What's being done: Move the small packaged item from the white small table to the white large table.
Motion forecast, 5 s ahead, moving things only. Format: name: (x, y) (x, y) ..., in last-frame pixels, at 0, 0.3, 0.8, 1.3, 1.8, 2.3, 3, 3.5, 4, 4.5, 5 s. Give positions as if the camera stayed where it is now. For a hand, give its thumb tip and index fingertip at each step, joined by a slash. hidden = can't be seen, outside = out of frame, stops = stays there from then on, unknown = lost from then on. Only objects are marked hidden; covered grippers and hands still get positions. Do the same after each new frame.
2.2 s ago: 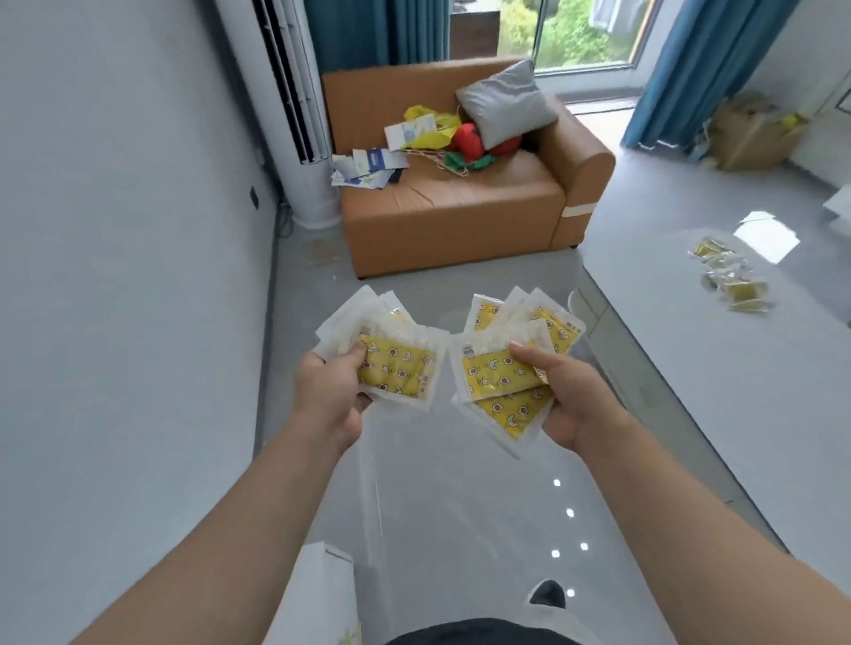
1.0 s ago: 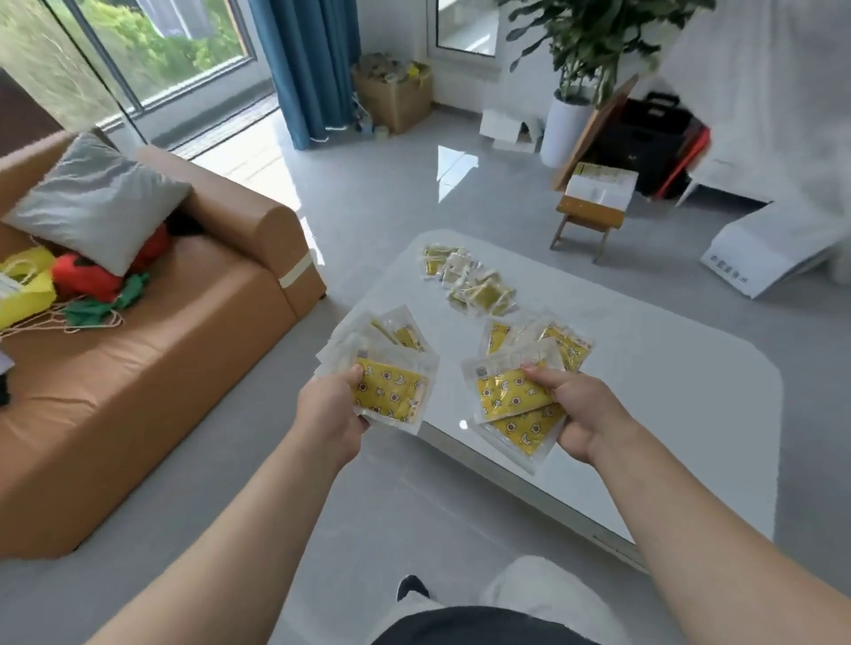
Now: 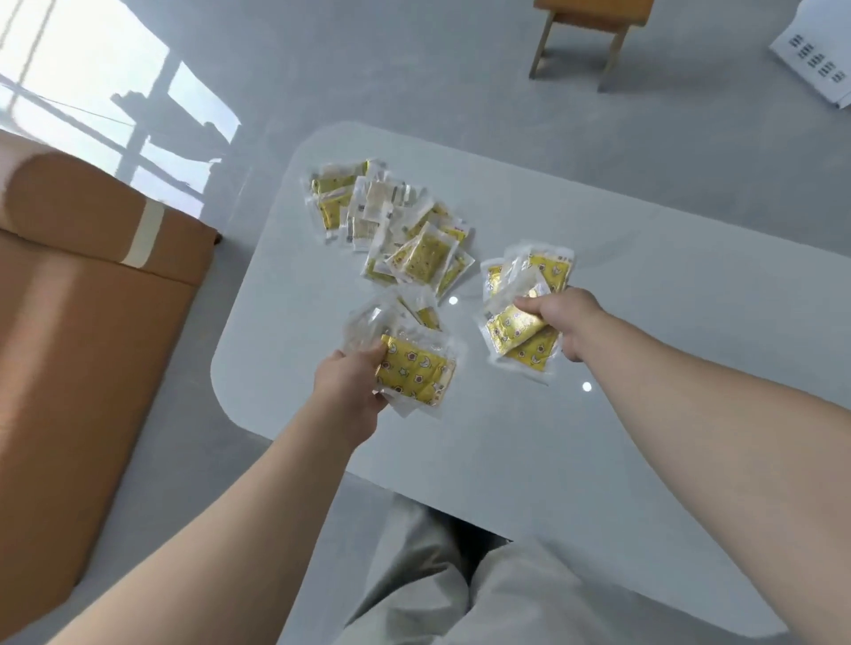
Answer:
bunch of yellow packets: (406, 359) (424, 317) (442, 287) (478, 290) (494, 279) (502, 287) (502, 287) hidden hidden hidden hidden
bunch of yellow packets: (524, 309) (485, 265) (483, 245) (490, 233) (490, 233) (490, 233) (490, 233) hidden hidden hidden hidden
left hand: (388, 349)/(381, 349) (410, 307)/(407, 306) (430, 282)/(427, 279) (472, 281)/(457, 296) (498, 271)/(493, 303) (419, 282)/(423, 299) outside outside outside outside outside
right hand: (505, 299)/(524, 295) (469, 258)/(496, 261) (477, 241)/(521, 240) (536, 274)/(542, 292) (550, 278)/(546, 294) (563, 311)/(553, 336) (443, 491)/(461, 536) outside outside outside outside

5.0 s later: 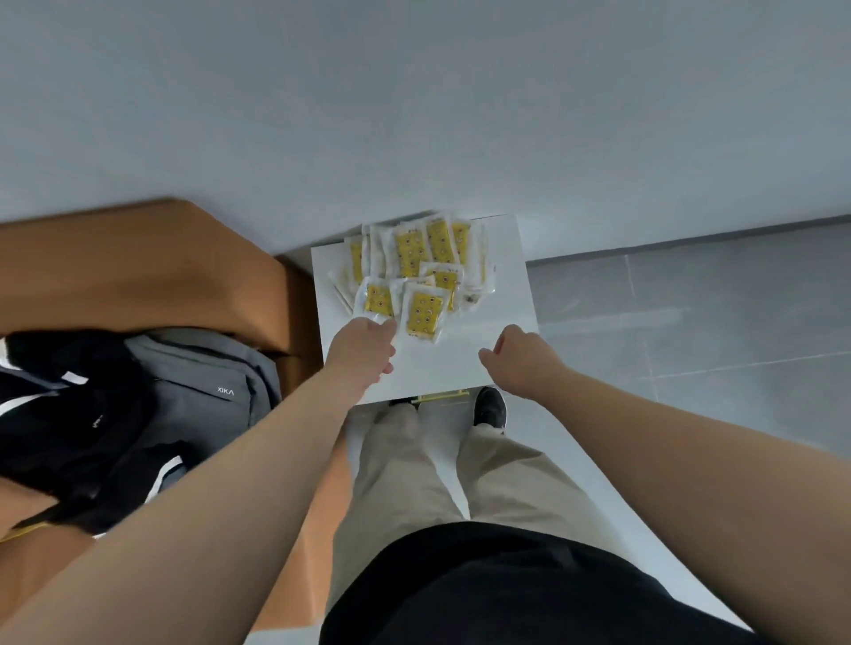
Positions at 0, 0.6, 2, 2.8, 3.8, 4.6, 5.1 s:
bunch of yellow packets: (372, 286) (372, 286) (357, 280) (355, 275) (337, 263) (483, 259) outside
bunch of yellow packets: (428, 286) (428, 286) (409, 291) (411, 291) (422, 292) (567, 370) outside
left hand: (389, 326)/(393, 344) (383, 299)/(366, 275) (372, 280)/(344, 265) (356, 276)/(346, 273) (325, 268)/(318, 270) (477, 239)/(468, 217) (818, 603)/(820, 588)
right hand: (485, 350)/(502, 353) (427, 327)/(452, 278) (412, 283)/(428, 281) (416, 290)/(424, 279) (439, 301)/(442, 284) (578, 399)/(601, 375) outside

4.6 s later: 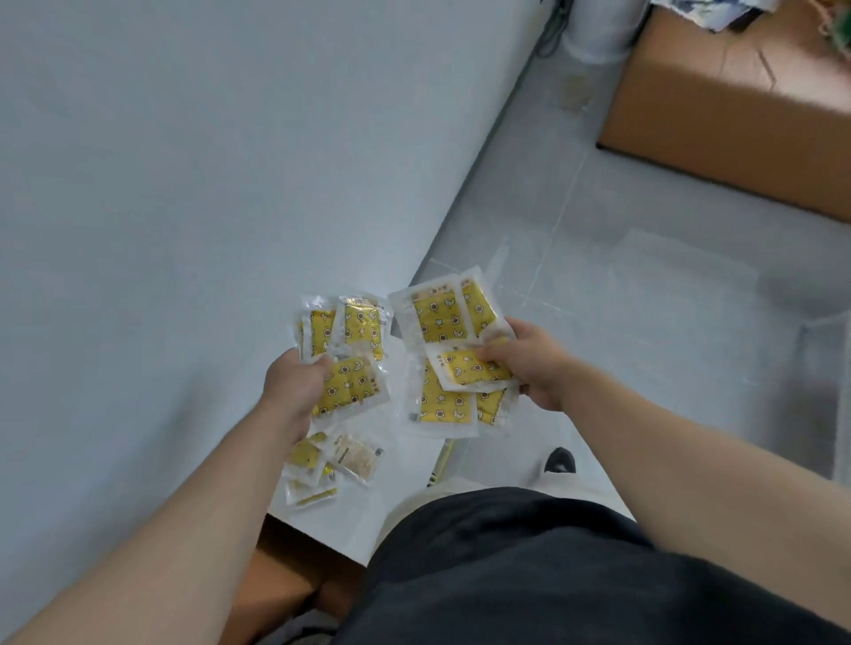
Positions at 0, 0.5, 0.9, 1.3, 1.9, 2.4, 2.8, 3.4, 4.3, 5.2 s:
bunch of yellow packets: (346, 356) (665, 301) outside outside outside outside outside outside outside outside
bunch of yellow packets: (459, 352) (830, 373) outside outside outside outside outside outside outside outside
left hand: (329, 352)/(310, 347) (662, 306)/(658, 299) outside outside outside outside outside outside outside outside
right hand: (478, 358)/(472, 334) outside outside outside outside outside outside outside outside outside

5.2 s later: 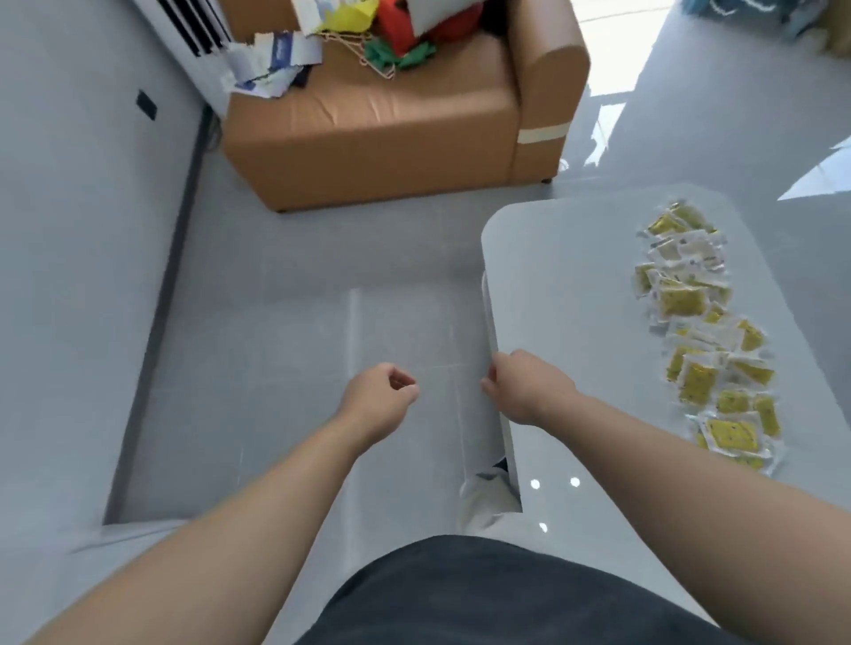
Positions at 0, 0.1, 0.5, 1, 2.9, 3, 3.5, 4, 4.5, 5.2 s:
left hand: (412, 388)/(414, 385) (366, 427)/(368, 426) outside outside outside outside outside outside outside outside
right hand: (484, 375)/(498, 382) (435, 405)/(455, 417) (176, 621)/(208, 599) outside outside outside outside outside outside outside/(0, 577)

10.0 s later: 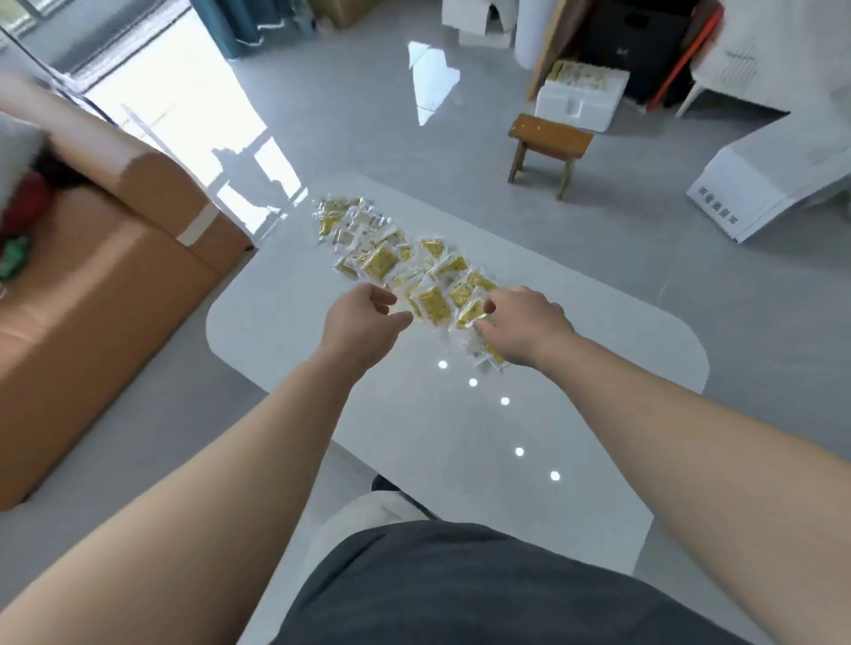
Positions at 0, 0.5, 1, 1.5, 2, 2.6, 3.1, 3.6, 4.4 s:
left hand: (406, 310)/(394, 300) (249, 459)/(237, 448) outside outside outside outside outside outside outside
right hand: (480, 319)/(489, 314) (326, 426)/(338, 401) outside outside outside outside outside outside outside

